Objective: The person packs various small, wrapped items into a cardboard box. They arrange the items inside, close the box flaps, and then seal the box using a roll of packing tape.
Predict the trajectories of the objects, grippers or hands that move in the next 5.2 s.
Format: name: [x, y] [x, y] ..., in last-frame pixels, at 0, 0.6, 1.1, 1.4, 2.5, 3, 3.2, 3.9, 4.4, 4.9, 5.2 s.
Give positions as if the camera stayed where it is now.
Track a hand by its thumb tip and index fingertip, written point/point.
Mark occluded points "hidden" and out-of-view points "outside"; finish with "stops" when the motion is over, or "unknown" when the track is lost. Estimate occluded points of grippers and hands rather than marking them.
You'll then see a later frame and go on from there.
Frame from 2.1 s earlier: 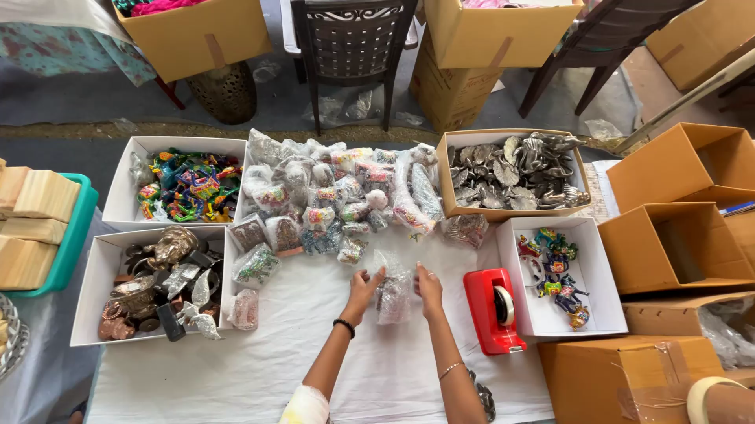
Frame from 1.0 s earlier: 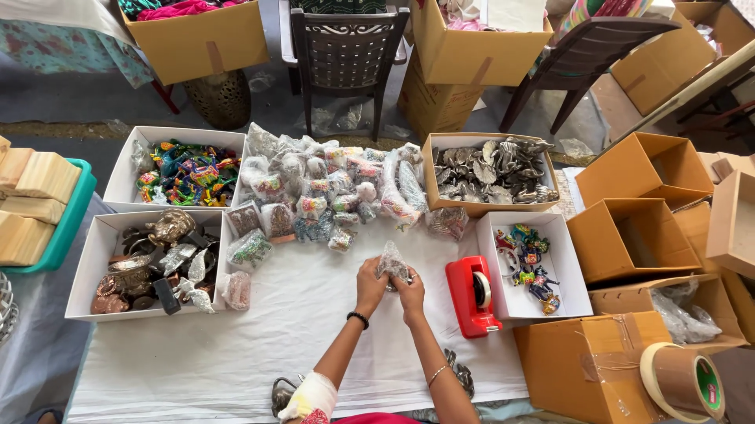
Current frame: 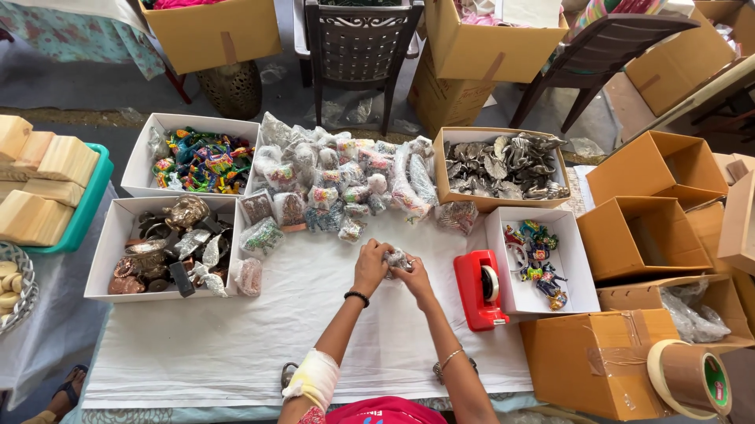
bubble-wrapped metal figurine: [396, 260] [403, 269] [393, 263] [403, 266] [384, 268] [382, 268] [383, 265] [387, 263] [390, 265] stops
left hand: [384, 261]/[391, 251] [395, 262]/[386, 247] [394, 262]/[382, 249] [404, 264]/[393, 252] [383, 264]/[368, 255] [379, 264]/[364, 256] [379, 262]/[364, 253] [388, 266]/[376, 251] [391, 268]/[380, 253] stops
right hand: [393, 267]/[400, 252] [400, 268]/[406, 256] [470, 285]/[473, 280] [506, 303]/[498, 308] [503, 333]/[503, 338] [507, 336]/[518, 340] [507, 351]/[514, 357] [393, 261]/[409, 252] [390, 263]/[401, 269] [393, 265]/[398, 272] [393, 268]/[402, 276]

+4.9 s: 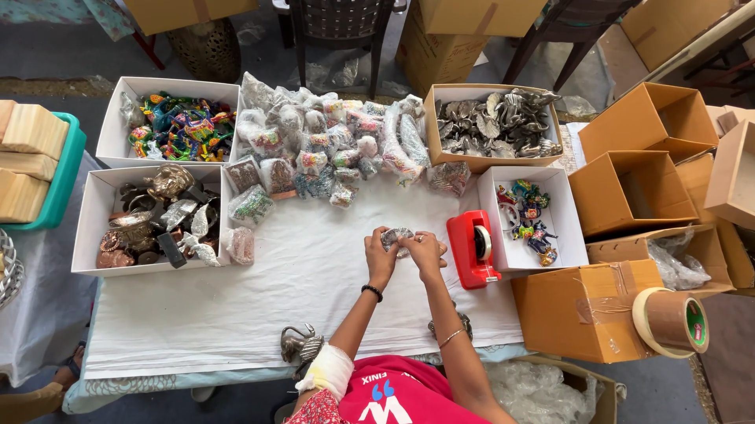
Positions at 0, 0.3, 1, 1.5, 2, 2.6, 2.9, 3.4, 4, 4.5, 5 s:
bubble-wrapped metal figurine: [396, 240] [398, 240] [394, 237] [393, 239] [377, 227] [382, 231] [392, 231] [395, 238] [392, 238] stops
left hand: [399, 240]/[386, 228] [398, 242]/[387, 228] [396, 232]/[383, 226] [393, 239]/[382, 226] [379, 229]/[372, 227] [385, 230]/[369, 220] [390, 231]/[380, 226] [395, 241]/[386, 232] [396, 240]/[382, 223] [401, 241]/[386, 219] [393, 235]/[384, 218]
right hand: [397, 237]/[402, 244] [397, 240]/[406, 247] [397, 237]/[420, 248] [415, 239]/[416, 248] [496, 264]/[495, 270] [499, 298]/[510, 296] [435, 271]/[434, 264] [395, 240]/[409, 217] [476, 265]/[485, 257] [498, 273]/[495, 274] [494, 294]/[500, 297]

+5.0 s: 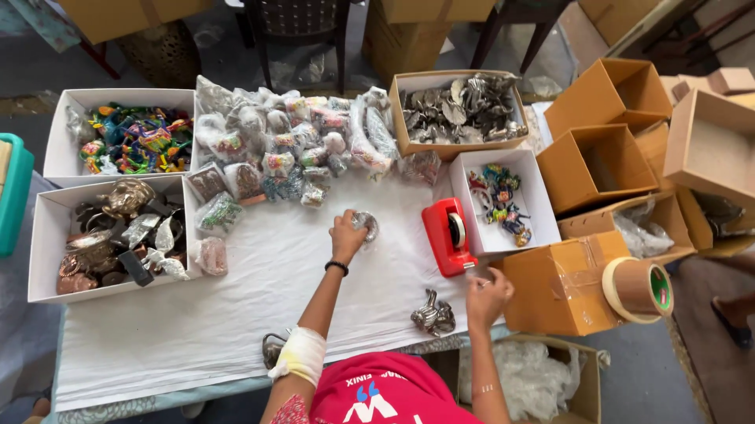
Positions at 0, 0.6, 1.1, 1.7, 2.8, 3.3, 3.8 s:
bubble-wrapped metal figurine: [363, 226] [365, 225] [356, 239] [349, 250] [379, 260] [366, 253] [367, 254]
left hand: [366, 229]/[356, 212] [364, 228]/[357, 210] [340, 216]/[348, 224] [335, 263]/[337, 246] [369, 270]/[357, 245] [354, 238]/[355, 232] [347, 235]/[352, 234]
right hand: [469, 278]/[476, 282] [363, 219]/[375, 198] [387, 220]/[370, 223] [349, 263]/[354, 246] [379, 239]/[375, 226] [367, 243]/[369, 230] [382, 235]/[371, 231]

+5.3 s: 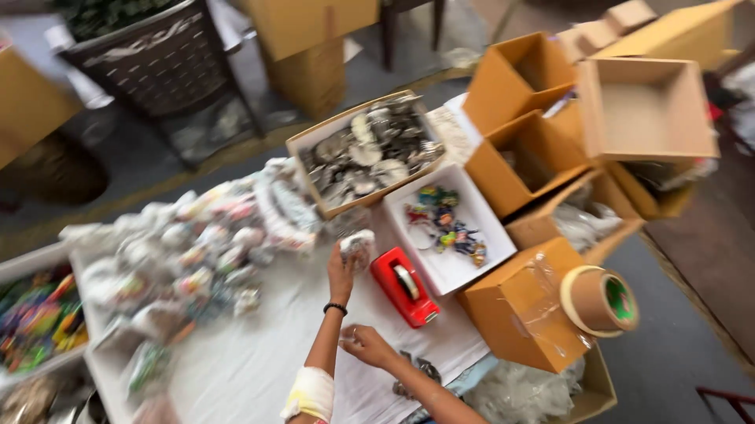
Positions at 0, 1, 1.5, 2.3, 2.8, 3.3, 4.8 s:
small orange-brown cardboard box: [520, 78] [520, 78] [510, 67] [295, 263] [290, 327] [296, 307] [286, 338]
right hand: [344, 343]/[342, 334] [480, 108]/[491, 92] [486, 103]/[492, 96] [367, 299]/[348, 297] [329, 317]/[332, 309] [334, 284]/[327, 284] [313, 368]/[321, 356]

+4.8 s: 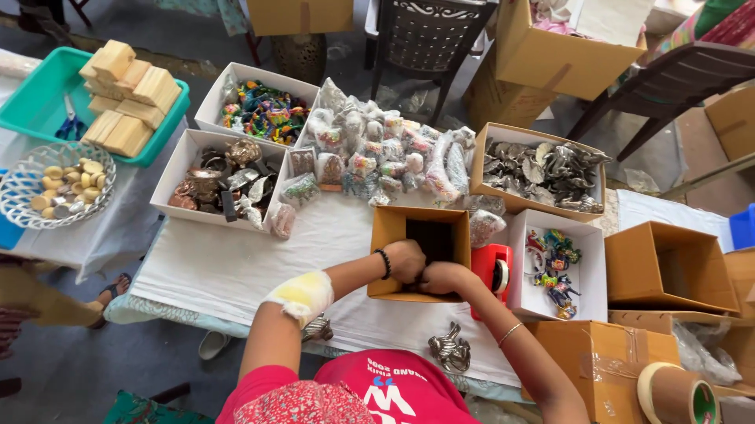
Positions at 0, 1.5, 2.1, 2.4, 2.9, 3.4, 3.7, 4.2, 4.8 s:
small orange-brown cardboard box: [420, 253] [433, 252] [426, 266] [438, 252] [426, 250] [427, 270] [432, 259] [427, 295] [408, 276]
left hand: [414, 276]/[408, 273] [416, 256]/[435, 249] [442, 290]/[418, 287] [393, 249]/[383, 250] [379, 251]/[364, 213] [387, 233]/[419, 208] [400, 216]/[416, 197] [405, 237]/[413, 236] [399, 230]/[406, 224]
right hand: [418, 289]/[425, 288] [483, 211]/[478, 189] [458, 265]/[462, 230] [469, 269]/[460, 226] [402, 270]/[424, 276] [404, 357]/[413, 347] [409, 313]/[418, 301] [401, 335]/[403, 316] [443, 311]/[454, 285]

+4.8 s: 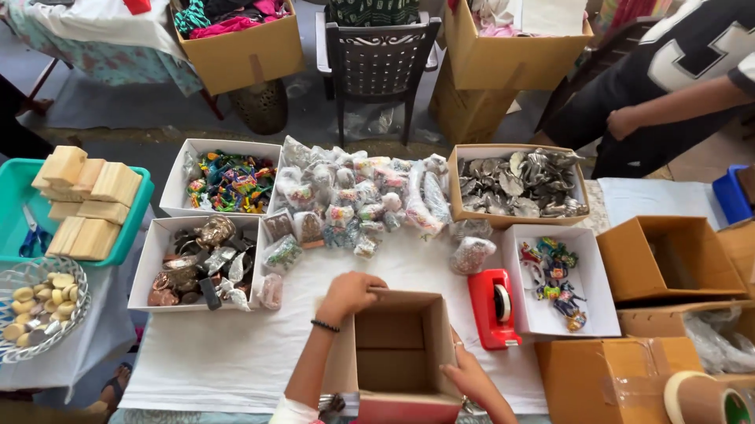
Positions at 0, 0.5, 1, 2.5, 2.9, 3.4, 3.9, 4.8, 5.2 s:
bubble-wrapped metal figurine: [472, 254] [461, 270] [463, 261] hidden [355, 375] stops
bubble-wrapped pinkish copper item: [271, 291] [271, 291] [271, 291] [271, 291] [269, 278] [267, 258] [369, 268] [406, 356] [392, 363]
bubble-wrapped green figurine: [281, 254] [281, 254] [281, 254] [281, 254] [281, 254] hidden hidden [297, 251] [343, 254]
left hand: [377, 296]/[382, 287] [373, 302]/[382, 298] [378, 301]/[381, 296] [363, 271]/[368, 273] [257, 291]/[252, 280] [267, 260]/[255, 247] [314, 222]/[313, 185] [308, 265]/[295, 251] [339, 280]/[351, 236]
right hand: [442, 367]/[447, 333] [475, 264]/[480, 237] [476, 263]/[468, 243] [383, 338]/[376, 329] [384, 360]/[365, 337] [377, 331]/[366, 317] [385, 274]/[383, 267] [394, 338]/[391, 328] [368, 270]/[370, 246]

